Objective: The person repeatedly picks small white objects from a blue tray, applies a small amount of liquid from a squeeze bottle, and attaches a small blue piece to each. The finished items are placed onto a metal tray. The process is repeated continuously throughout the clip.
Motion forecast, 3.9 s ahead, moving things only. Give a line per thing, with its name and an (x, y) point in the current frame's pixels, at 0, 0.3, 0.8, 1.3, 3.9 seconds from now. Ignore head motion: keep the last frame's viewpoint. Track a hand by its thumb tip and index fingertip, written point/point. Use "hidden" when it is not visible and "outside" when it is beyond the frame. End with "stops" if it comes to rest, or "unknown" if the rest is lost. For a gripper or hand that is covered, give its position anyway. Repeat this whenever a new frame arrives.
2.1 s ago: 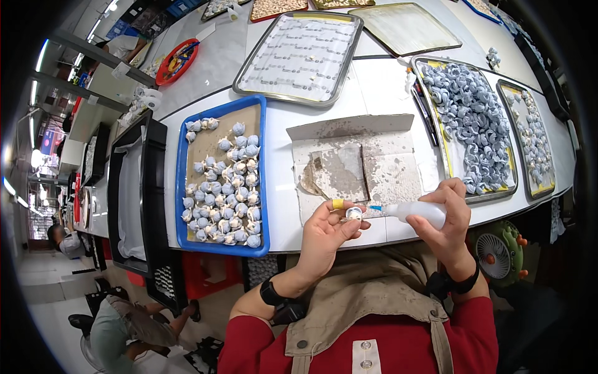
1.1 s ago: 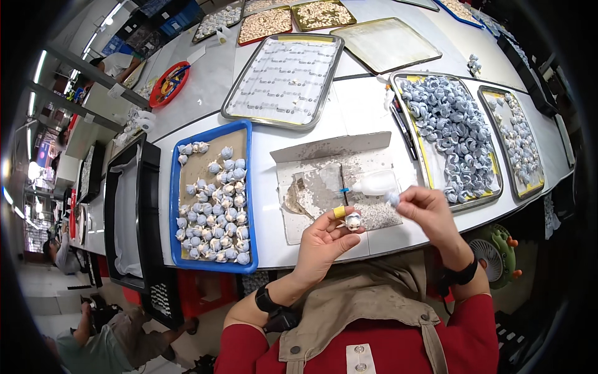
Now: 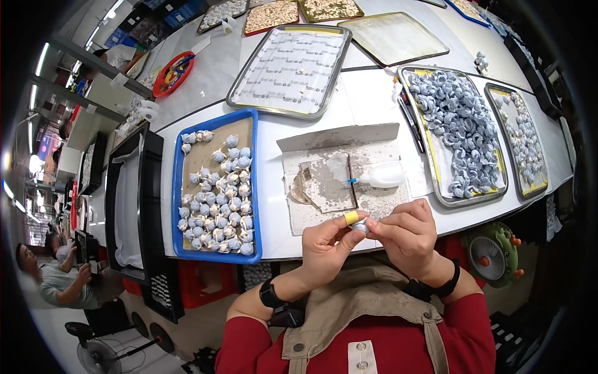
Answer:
white squeeze bottle with blue nozzle: (381, 176) (381, 176) (381, 176) (381, 176) (401, 230)
small white figurine head: (359, 223) (364, 221) (368, 229) (372, 239) hidden
small blue cap piece: (360, 228) (365, 225) (367, 235) (372, 243) hidden
small white figurine head: (207, 136) (207, 136) (207, 136) (207, 136) (344, 227)
left hand: (360, 233)/(362, 213) (366, 233)/(366, 210) (366, 243)/(368, 216) (371, 251)/(377, 232) (351, 237)/(346, 215)
right hand: (372, 230)/(373, 223) (376, 229)/(379, 222) (372, 233)/(377, 202) (371, 255)/(362, 217) (393, 235)/(409, 219)

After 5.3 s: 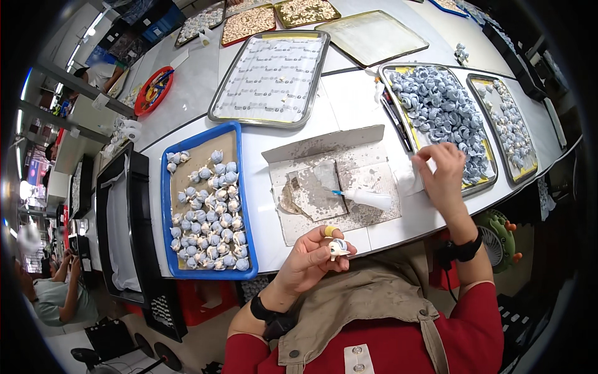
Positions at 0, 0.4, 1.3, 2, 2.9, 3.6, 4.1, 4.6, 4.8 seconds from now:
white squeeze bottle with blue nozzle: (371, 199) (371, 199) (371, 199) (371, 199) (371, 199) (371, 199) (371, 199) (381, 193) (402, 212)
small white figurine head: (337, 248) (356, 240) (351, 227) (359, 230) (385, 253) hidden hidden hidden hidden
small blue cap piece: hidden hidden (353, 228) (353, 232) (372, 252) hidden hidden hidden hidden
small white figurine head: (184, 156) (184, 156) (184, 156) (184, 156) (184, 156) (184, 156) (240, 185) (325, 226) (337, 226)
left hand: (325, 250)/(340, 235) (346, 243)/(352, 223) (353, 235)/(349, 206) (356, 238)/(354, 215) (377, 261)/(382, 238) (220, 133)/(216, 132) (188, 154)/(186, 148) (330, 232)/(330, 208) (343, 234)/(340, 210)
right hand: (418, 160)/(422, 158) (439, 139)/(438, 135) (366, 229)/(363, 220) (367, 233)/(368, 226) (380, 265)/(360, 226) (377, 213)/(369, 197) (380, 178)/(382, 158) (380, 200)/(385, 185) (396, 214)/(404, 200)

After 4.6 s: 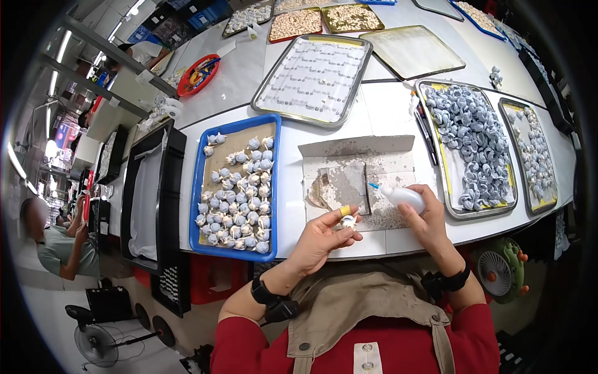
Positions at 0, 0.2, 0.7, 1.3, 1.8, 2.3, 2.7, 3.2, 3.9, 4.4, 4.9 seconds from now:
white squeeze bottle with blue nozzle: (404, 198) (420, 218) (410, 236) (408, 233) (410, 221) (396, 188) stops
small white figurine head: (348, 222) (358, 224) (358, 230) (355, 229) (353, 226) (369, 242) (376, 234) (380, 219) (371, 217) (372, 224) (382, 235)
small blue cap piece: hidden hidden hidden hidden hidden hidden hidden (397, 223) (372, 222) (371, 228) (380, 239)
left hand: (351, 228)/(354, 207) (363, 232)/(363, 210) (364, 238)/(361, 215) (361, 237)/(359, 216) (356, 232)/(355, 214) (365, 249)/(376, 231) (373, 240)/(380, 224) (385, 236)/(383, 205) (373, 230)/(373, 204) (373, 233)/(374, 215) (378, 249)/(386, 225)
right hand: (401, 207)/(408, 194) (415, 221)/(424, 210) (401, 242)/(418, 226) (399, 238)/(417, 224) (404, 225)/(418, 214) (433, 182)/(438, 178) (467, 157)/(469, 154) (408, 220)/(404, 216) (382, 231)/(384, 218) (382, 233)/(385, 227) (380, 252)/(373, 214)

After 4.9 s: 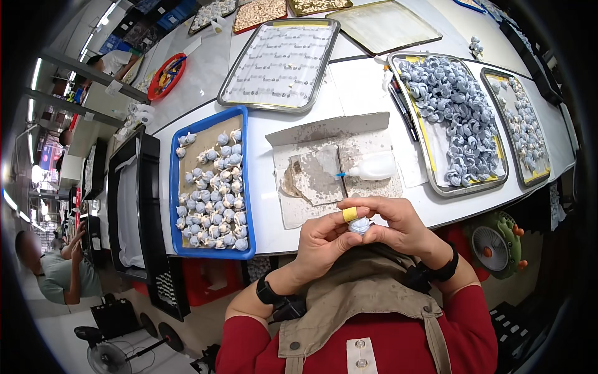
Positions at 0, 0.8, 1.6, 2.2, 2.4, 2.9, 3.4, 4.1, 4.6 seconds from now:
white squeeze bottle with blue nozzle: (372, 169) (372, 169) (372, 169) (373, 179) (390, 190) (389, 221) (389, 218) (365, 182) (369, 168)
small white figurine head: (190, 138) (190, 138) (246, 175) (313, 217) (337, 211) (337, 217) (334, 215) (326, 223) (353, 224)
left hand: (357, 238)/(365, 211) (364, 243)/(370, 223) (195, 137)/(198, 132) (309, 216)/(317, 202) (340, 218)/(340, 200) (344, 225)/(339, 203) (340, 224)/(336, 203) (314, 218)/(333, 211) (344, 221)/(356, 213)
right hand: (360, 241)/(348, 201) (366, 244)/(354, 211) (393, 179)/(387, 176) (378, 190)/(383, 167) (388, 197)/(397, 184) (383, 225)/(400, 210) (384, 222)/(402, 207) (378, 183)/(388, 175) (453, 132)/(460, 131)

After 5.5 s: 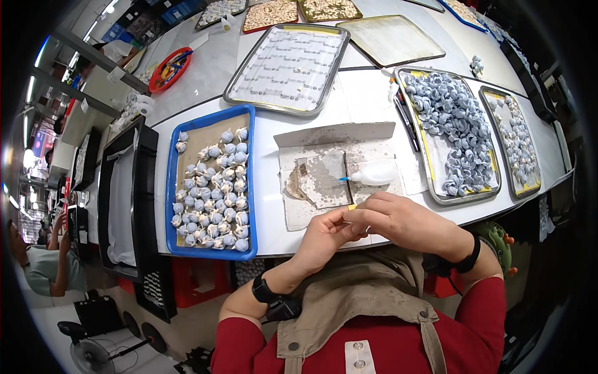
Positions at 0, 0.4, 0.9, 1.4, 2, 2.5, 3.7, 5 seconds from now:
small white figurine head: (356, 214) (355, 208) (354, 204) (355, 208) (361, 211) (364, 222) (339, 219) hidden
small blue cap piece: hidden (352, 212) (356, 210) (355, 214) (361, 216) (363, 226) (340, 222) hidden
small white figurine head: (183, 137) (183, 137) (183, 137) (183, 137) (183, 137) (183, 137) (183, 137) (310, 214)
left hand: (360, 227)/(364, 212) (353, 219)/(353, 198) (358, 220)/(353, 192) (359, 220)/(357, 197) (364, 226)/(360, 198) (362, 233)/(368, 207) (342, 232)/(344, 210) (316, 224)/(318, 200)
right hand: (373, 234)/(355, 216) (364, 222)/(367, 214) (365, 218)/(370, 208) (364, 223)/(370, 216) (371, 223)/(379, 216) (370, 226)/(373, 193) (363, 229)/(356, 200) (378, 197)/(386, 177)

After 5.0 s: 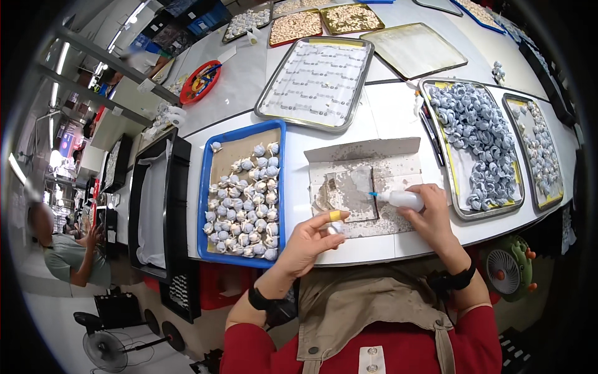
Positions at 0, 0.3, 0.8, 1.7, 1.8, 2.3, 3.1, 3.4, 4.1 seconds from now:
white squeeze bottle with blue nozzle: (404, 199) (432, 218) (423, 239) (418, 234) (421, 230) (403, 201) (398, 187) stops
small white figurine head: (336, 227) (377, 223) (368, 229) (365, 227) (363, 226) (369, 244) (391, 238) (390, 236) (381, 225)
small blue cap piece: hidden hidden hidden hidden hidden hidden hidden (473, 178) (384, 231)
left hand: (342, 237)/(346, 213) (376, 231)/(374, 210) (372, 238)/(367, 215) (366, 234)/(364, 215) (363, 232)/(362, 215) (354, 242)/(373, 232) (384, 242)/(388, 226) (384, 242)/(388, 225) (381, 231)/(387, 214)
right hand: (404, 211)/(411, 191) (430, 220)/(434, 212) (411, 246)/(429, 231) (408, 237)/(426, 224) (411, 234)/(428, 221) (412, 200)/(419, 194) (463, 178)/(470, 171) (456, 182)/(469, 168) (386, 241)/(392, 223)

